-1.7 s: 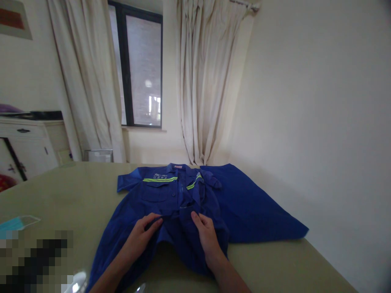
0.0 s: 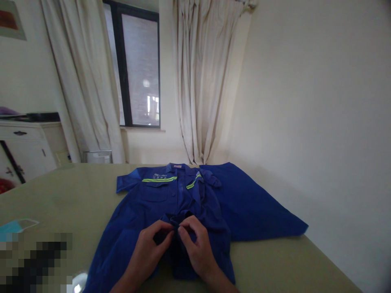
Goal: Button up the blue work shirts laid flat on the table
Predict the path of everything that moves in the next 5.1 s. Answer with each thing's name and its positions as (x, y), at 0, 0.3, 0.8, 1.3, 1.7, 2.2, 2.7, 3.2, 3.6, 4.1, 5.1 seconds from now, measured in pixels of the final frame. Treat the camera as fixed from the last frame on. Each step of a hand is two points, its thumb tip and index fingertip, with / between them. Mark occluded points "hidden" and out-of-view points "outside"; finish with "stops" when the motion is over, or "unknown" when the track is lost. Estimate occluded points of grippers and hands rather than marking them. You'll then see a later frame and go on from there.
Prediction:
blue work shirt with reflective stripes: (175, 206) (175, 205) (176, 205) (176, 205) (175, 210) (176, 219) (177, 212) stops
left hand: (174, 231)/(175, 232) (175, 234)/(176, 231) (177, 229)/(175, 233) (175, 236)/(179, 232) (158, 231)/(163, 224) unknown
right hand: (181, 227)/(179, 231) (177, 229)/(178, 232) (178, 231)/(178, 236) (176, 230)/(179, 233) (190, 267)/(184, 236) (239, 282)/(228, 268) (186, 230)/(184, 228) (183, 242)/(176, 224) (179, 240)/(178, 237) (187, 239)/(184, 239) (180, 228)/(180, 237)

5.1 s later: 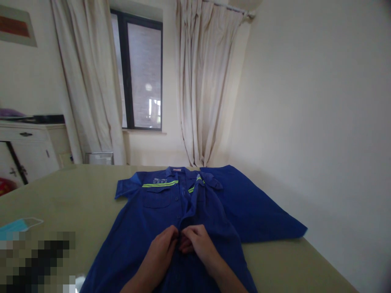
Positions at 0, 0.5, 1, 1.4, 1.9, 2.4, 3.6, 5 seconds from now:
blue work shirt with reflective stripes: (179, 213) (179, 214) (179, 215) (179, 216) (179, 217) (179, 222) (181, 223) (181, 226)
left hand: (175, 238)/(179, 243) (174, 238)/(175, 239) (178, 233)/(177, 231) (178, 238)/(183, 235) (173, 229)/(175, 238) (162, 260)/(174, 235) (175, 226)/(183, 226) (181, 226)/(183, 223)
right hand: (180, 229)/(180, 238) (183, 240)/(178, 238) (182, 238)/(180, 238) (181, 229)/(182, 236) (181, 232)/(178, 232) (171, 242)/(179, 227) (183, 221)/(180, 224) (187, 228)/(184, 227)

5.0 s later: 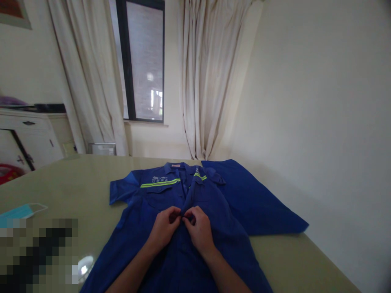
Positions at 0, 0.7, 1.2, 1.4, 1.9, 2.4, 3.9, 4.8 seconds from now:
blue work shirt with reflective stripes: (181, 217) (182, 217) (182, 217) (182, 217) (180, 222) (176, 226) (176, 223) (173, 223)
left hand: (181, 217)/(183, 214) (181, 216)/(182, 215) (181, 220)/(190, 215) (181, 215)/(185, 213) (167, 225)/(173, 209) (165, 226)/(169, 220) (200, 251)/(206, 249) (171, 219)/(176, 200)
right hand: (187, 219)/(185, 218) (188, 218)/(185, 220) (186, 212)/(186, 217) (188, 210)/(187, 215) (186, 237)/(189, 226) (189, 215)/(186, 207) (188, 203)/(187, 205) (177, 216)/(182, 201)

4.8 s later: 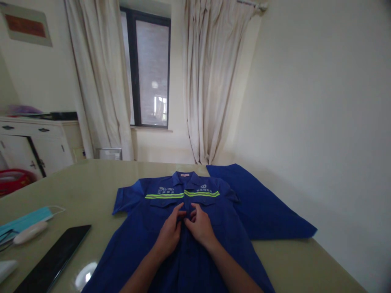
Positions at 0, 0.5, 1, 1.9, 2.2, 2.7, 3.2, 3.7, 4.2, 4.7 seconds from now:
left hand: (179, 223)/(184, 204) (178, 222)/(185, 215) (181, 218)/(184, 218) (179, 220)/(184, 221) (179, 222)/(184, 222) (181, 217)/(186, 218) (185, 212)/(186, 217) (183, 217)/(184, 220) (180, 217)/(183, 219) (184, 215)/(186, 219)
right hand: (186, 220)/(190, 205) (185, 219)/(187, 209) (190, 218)/(188, 216) (189, 219)/(185, 217) (188, 219)/(185, 218) (188, 215)/(186, 217) (188, 216)/(186, 216) (189, 213)/(188, 215) (190, 219)/(185, 218) (190, 218)/(187, 218)

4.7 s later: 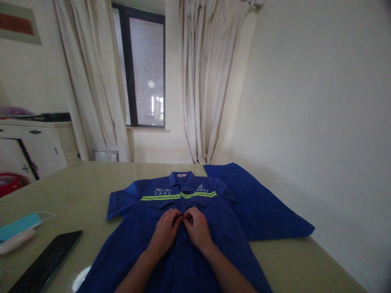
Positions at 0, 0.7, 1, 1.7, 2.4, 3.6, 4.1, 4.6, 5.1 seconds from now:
blue work shirt with reflective stripes: (181, 228) (181, 229) (180, 228) (180, 230) (181, 246) (182, 239) stops
left hand: (180, 217)/(182, 220) (178, 219)/(180, 221) (177, 220)/(180, 217) (173, 214)/(180, 211) (175, 244)/(180, 230) (179, 217)/(183, 219) stops
right hand: (186, 220)/(183, 220) (185, 221)/(183, 221) (184, 221)/(184, 220) (187, 215)/(182, 207) (186, 213)/(186, 217) (186, 222)/(183, 223) (189, 217)/(184, 219) stops

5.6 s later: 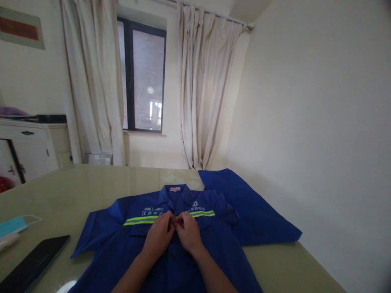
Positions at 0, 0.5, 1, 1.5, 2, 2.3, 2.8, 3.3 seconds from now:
blue work shirt with reflective stripes: (174, 245) (174, 245) (174, 246) (174, 244) (174, 245) (171, 246) (168, 243) (165, 237)
left hand: (169, 224)/(173, 225) (171, 226)/(178, 221) (174, 221)/(175, 224) (171, 222)/(174, 222) (170, 222)/(174, 222) (170, 217)/(173, 217) outside/(178, 263) (168, 273)/(176, 246)
right hand: (178, 224)/(176, 223) (178, 225)/(176, 223) (178, 219)/(177, 222) (232, 199)/(236, 201) (232, 192)/(235, 187) (221, 223)/(220, 212) (191, 254)/(193, 227) (172, 237)/(176, 216)

